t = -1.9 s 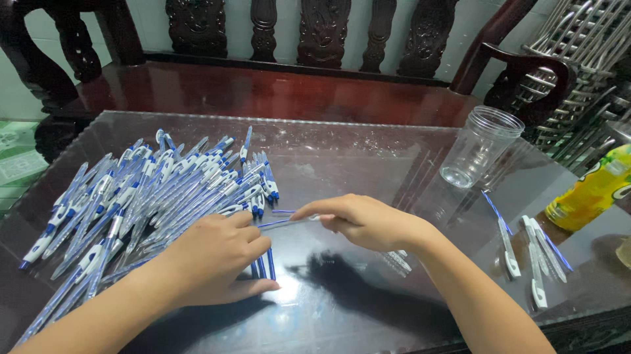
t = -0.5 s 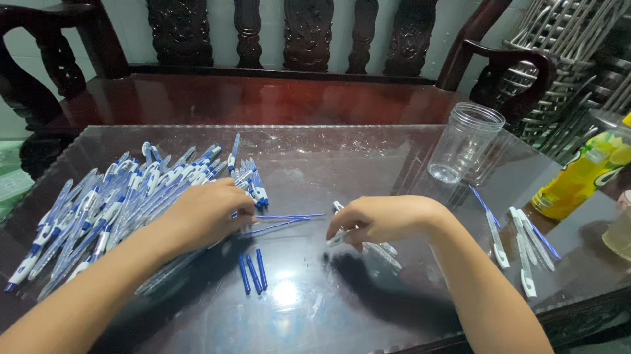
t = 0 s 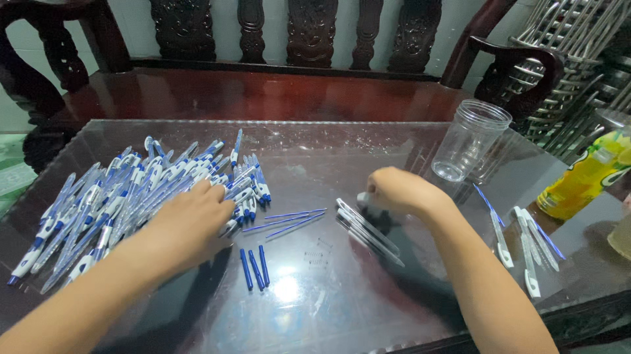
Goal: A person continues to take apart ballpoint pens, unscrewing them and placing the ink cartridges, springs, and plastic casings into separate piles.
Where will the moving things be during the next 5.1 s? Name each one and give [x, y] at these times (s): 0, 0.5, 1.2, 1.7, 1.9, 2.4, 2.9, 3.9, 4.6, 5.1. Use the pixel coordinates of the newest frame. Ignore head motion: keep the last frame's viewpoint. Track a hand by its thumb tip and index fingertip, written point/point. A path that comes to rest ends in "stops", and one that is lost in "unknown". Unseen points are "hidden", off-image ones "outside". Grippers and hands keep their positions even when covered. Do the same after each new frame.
clear pen casing with white grip: [365, 199] [389, 217] [389, 218] [390, 218] [390, 218] [390, 218] [390, 218] [390, 218] [390, 218] hidden
clear pen casing with white grip: hidden hidden [302, 208] [282, 221] [285, 227] [330, 193] [325, 212] [348, 221] [367, 183] [381, 224]
thin blue ink cartridge: hidden hidden hidden hidden hidden [296, 186] [302, 210] [275, 224] [287, 226] [287, 226]
short blue pen plunger: hidden hidden [276, 207] [261, 201] [255, 199] [242, 194] [247, 224] [256, 281] stops
left hand: [225, 243]/[222, 220] [220, 237]/[223, 222] [273, 219]/[277, 207] [271, 218]/[256, 249] [275, 221]/[258, 255] [226, 192]/[201, 218] [243, 285]/[221, 285] [235, 219]/[239, 215] [217, 241]/[217, 224] [213, 239]/[212, 228]
right hand: [376, 202]/[374, 199] [367, 198]/[364, 183] [304, 215]/[293, 216] [293, 226]/[268, 215] [293, 228]/[272, 219] [336, 192]/[299, 185] [326, 210]/[301, 209] [345, 227]/[327, 225] [372, 188]/[371, 182] [354, 197]/[365, 193]

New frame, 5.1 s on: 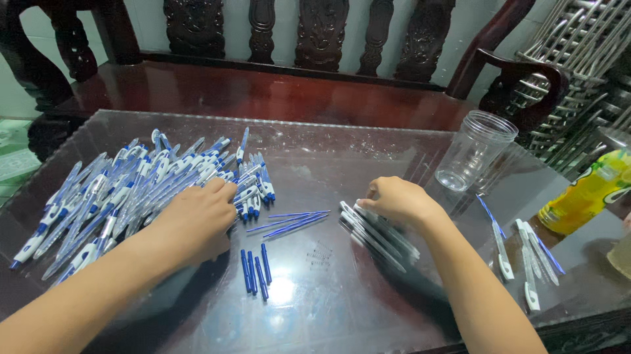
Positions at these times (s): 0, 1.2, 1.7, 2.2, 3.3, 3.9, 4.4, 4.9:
clear pen casing with white grip: hidden [298, 209] [295, 221] [330, 181] [307, 230] [364, 200] [376, 216] [378, 187]
thin blue ink cartridge: hidden hidden hidden hidden [287, 233] [295, 212] [288, 229] [291, 240]
left hand: [218, 235]/[218, 223] [269, 223]/[289, 198] [281, 222]/[256, 245] [244, 208]/[225, 213] [288, 238]/[285, 251] [269, 217]/[271, 219] [257, 224]/[254, 221] [208, 229]/[204, 223]
right hand: [361, 201]/[371, 197] [313, 215]/[304, 223] [301, 225]/[287, 220] [341, 183]/[309, 170] [304, 237]/[295, 227] [331, 214]/[314, 209] [343, 237]/[327, 229] [384, 190]/[383, 185]

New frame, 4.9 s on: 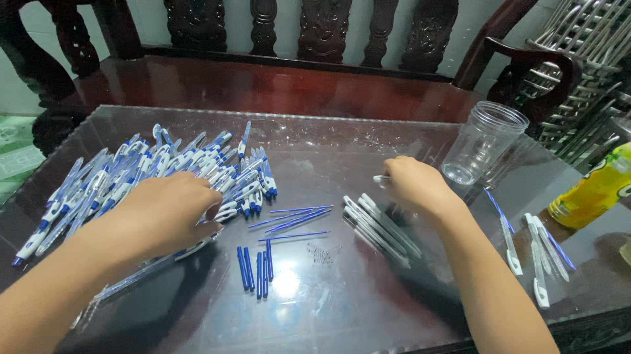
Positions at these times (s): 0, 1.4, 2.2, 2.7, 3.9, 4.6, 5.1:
clear pen casing with white grip: [383, 181] [396, 216] hidden hidden hidden hidden hidden
clear pen casing with white grip: hidden [290, 222] [280, 211] [328, 205] [350, 236] [373, 184] [369, 197]
thin blue ink cartridge: hidden hidden hidden [311, 193] [288, 218] stops
short blue pen plunger: hidden [269, 187] [279, 203] [257, 233] [267, 261] stops
left hand: [209, 224]/[205, 218] [271, 204]/[282, 173] [272, 204]/[266, 230] [239, 229]/[232, 236] [262, 203]/[252, 203] [238, 237]/[235, 236] [212, 259]/[217, 257]
right hand: [388, 184]/[387, 178] [294, 218]/[277, 229] [311, 205]/[282, 202] [339, 190]/[315, 187] [349, 227]/[334, 225] [374, 184]/[380, 180] [362, 176]/[374, 179]

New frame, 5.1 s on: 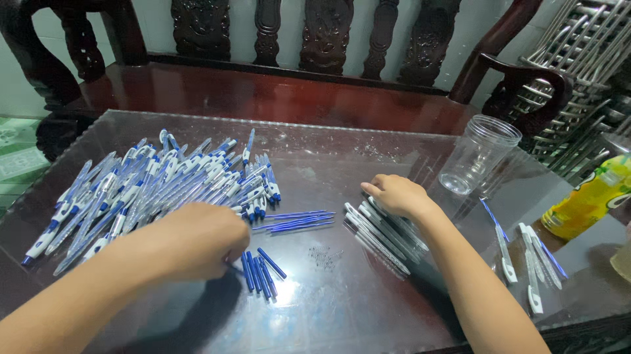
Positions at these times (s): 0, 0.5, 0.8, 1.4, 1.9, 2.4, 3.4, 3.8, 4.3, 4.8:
clear pen casing with white grip: [380, 200] [359, 211] [359, 211] [359, 211] [359, 211] [359, 211] [359, 211] [359, 211] [359, 211] hidden
clear pen casing with white grip: hidden hidden hidden [281, 216] [285, 231] [328, 186] [316, 227] [339, 219] [360, 226] [369, 193]
short blue pen plunger: hidden hidden hidden [350, 150] [311, 168] [274, 184] hidden hidden [268, 275] [268, 275]
left hand: [218, 262]/[223, 260] [220, 216]/[204, 193] [207, 211]/[201, 210] [323, 263]/[290, 234] [288, 219]/[277, 221] [250, 179]/[246, 201] [298, 226]/[295, 221] [275, 217]/[274, 222] [256, 216]/[255, 214] [232, 233]/[221, 214]
right hand: [363, 184]/[374, 188] [366, 179]/[382, 184] [362, 173]/[377, 174] [329, 182]/[322, 197] [305, 225]/[297, 232] [340, 184]/[320, 174] [318, 225]/[290, 223] [332, 223]/[314, 216] [356, 237]/[343, 230] [373, 195]/[373, 190]

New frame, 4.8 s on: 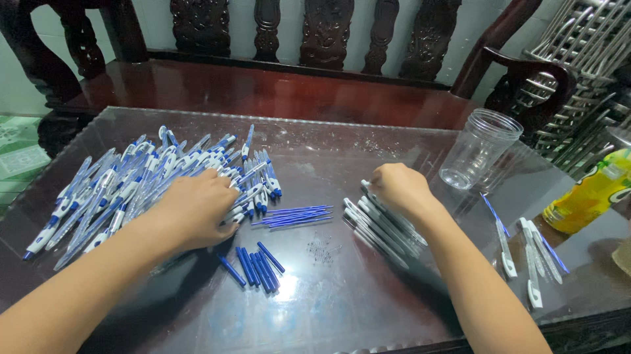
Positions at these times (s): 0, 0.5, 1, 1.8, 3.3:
clear pen casing with white grip: [368, 186] [397, 209] [397, 209] [397, 209] hidden
clear pen casing with white grip: hidden [233, 220] [244, 195] [303, 214] [339, 201]
short blue pen plunger: hidden hidden hidden [287, 214] [256, 298]
left hand: [232, 227]/[222, 209] [223, 227]/[218, 219] [267, 193]/[255, 188] [289, 216]/[273, 220] [291, 231]/[292, 214]
right hand: [374, 189]/[373, 184] [364, 183]/[368, 179] [304, 211]/[293, 172] [309, 213]/[292, 211] [313, 220]/[305, 219]

